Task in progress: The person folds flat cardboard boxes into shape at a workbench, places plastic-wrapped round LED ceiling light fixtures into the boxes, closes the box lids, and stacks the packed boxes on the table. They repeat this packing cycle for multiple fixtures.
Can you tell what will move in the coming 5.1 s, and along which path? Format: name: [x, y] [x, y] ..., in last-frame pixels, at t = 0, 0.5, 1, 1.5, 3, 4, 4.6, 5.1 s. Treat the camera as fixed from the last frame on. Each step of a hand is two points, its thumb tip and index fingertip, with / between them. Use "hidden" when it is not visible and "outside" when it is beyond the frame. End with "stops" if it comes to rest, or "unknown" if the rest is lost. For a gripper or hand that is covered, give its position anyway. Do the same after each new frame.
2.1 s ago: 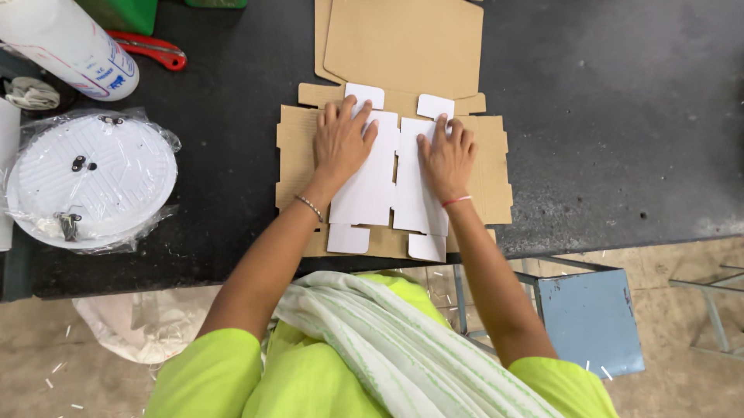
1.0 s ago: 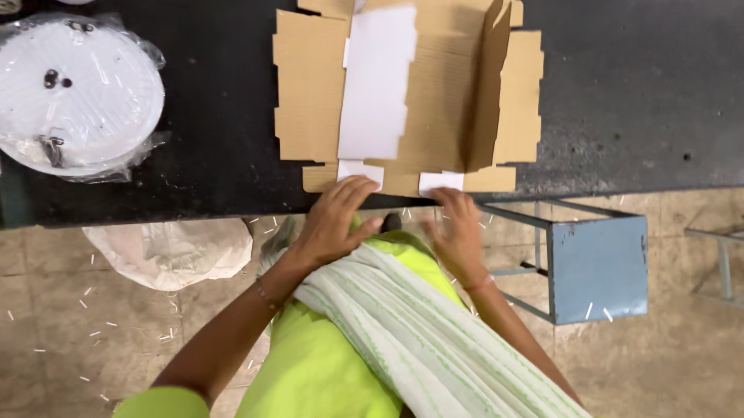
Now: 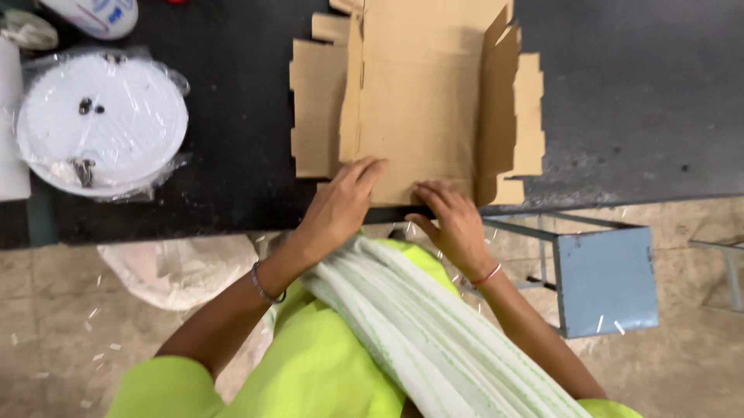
brown and white folding cardboard box: [418, 116] [429, 112] [434, 98] [424, 122] [422, 134] [446, 103] [439, 94] [462, 91]
flat brown cardboard box blank: [320, 114] [320, 114] [320, 114] [320, 114] [320, 114] [320, 114] [413, 136] [416, 154]
left hand: [370, 197]/[380, 153] [376, 189]/[393, 143] [395, 177]/[394, 116] outside/[383, 25] [362, 89]/[356, 51] [402, 64]/[363, 47] [378, 73]/[344, 68] [433, 154]/[418, 127]
right hand: [407, 218]/[416, 191] [412, 201]/[417, 180] [431, 186]/[414, 170] [413, 209]/[405, 198] [414, 216]/[373, 191] [434, 178]/[428, 169] [406, 162]/[407, 143] [437, 159]/[451, 153]

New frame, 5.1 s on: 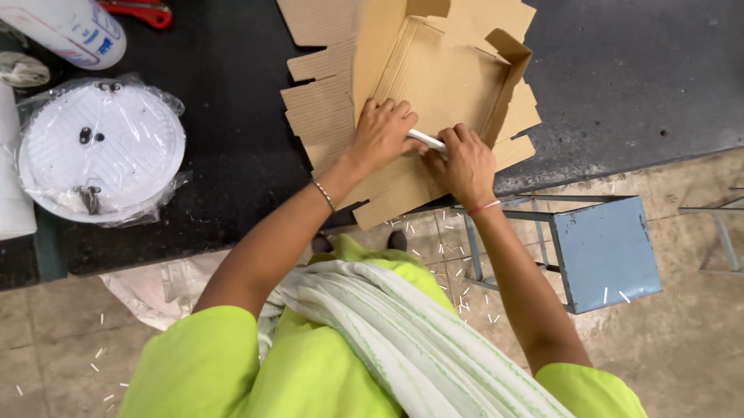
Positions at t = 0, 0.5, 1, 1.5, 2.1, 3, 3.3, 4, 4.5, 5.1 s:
brown and white folding cardboard box: [444, 84] [408, 93] [389, 79] [385, 70] [366, 70] [376, 54] [370, 61] [400, 78] [394, 92] [394, 92]
plastic-wrapped round LED light: [102, 151] [102, 151] [102, 151] [102, 151] [102, 151] [102, 151] [102, 151] [102, 151] [112, 140] [231, 76]
flat brown cardboard box blank: [409, 145] [424, 179] [396, 154] [407, 151] [392, 130] [397, 146] [399, 154] stops
left hand: [424, 146]/[406, 123] [333, 46]/[331, 16] [441, 142]/[438, 135] [370, 132]/[373, 126] [381, 149]/[354, 127] [367, 108]/[358, 70] [390, 122]/[377, 117] [442, 120]/[434, 70] [77, 143]/[15, 145] [208, 139]/[193, 121]
right hand: [429, 150]/[441, 144] [401, 164]/[401, 145] [483, 93]/[508, 84] [461, 163]/[470, 127] [434, 126]/[425, 114] [413, 66]/[394, 55] [411, 121]/[406, 101] [478, 69]/[465, 46] [278, 127]/[270, 106] [259, 74]/[274, 43]

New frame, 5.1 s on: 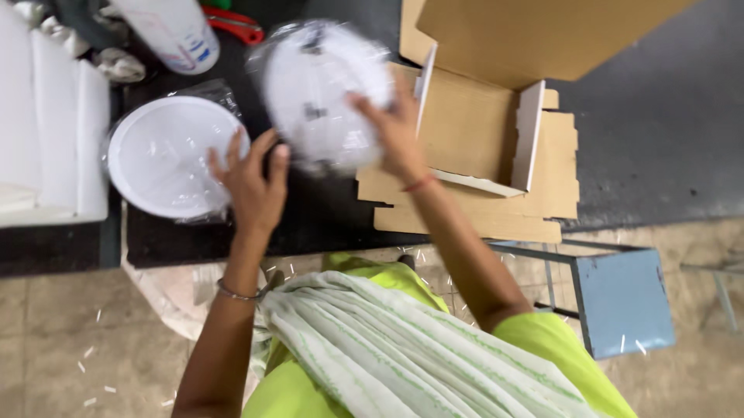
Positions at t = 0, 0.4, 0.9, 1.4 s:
plastic-wrapped round LED light: [325, 96] [508, 110] [464, 128] [464, 128]
left hand: [286, 151]/[272, 133] [382, 127]/[378, 112] unknown
right hand: [352, 98]/[365, 71] [547, 87]/[580, 79] [633, 28]/[672, 13] [583, 40]/[614, 5]

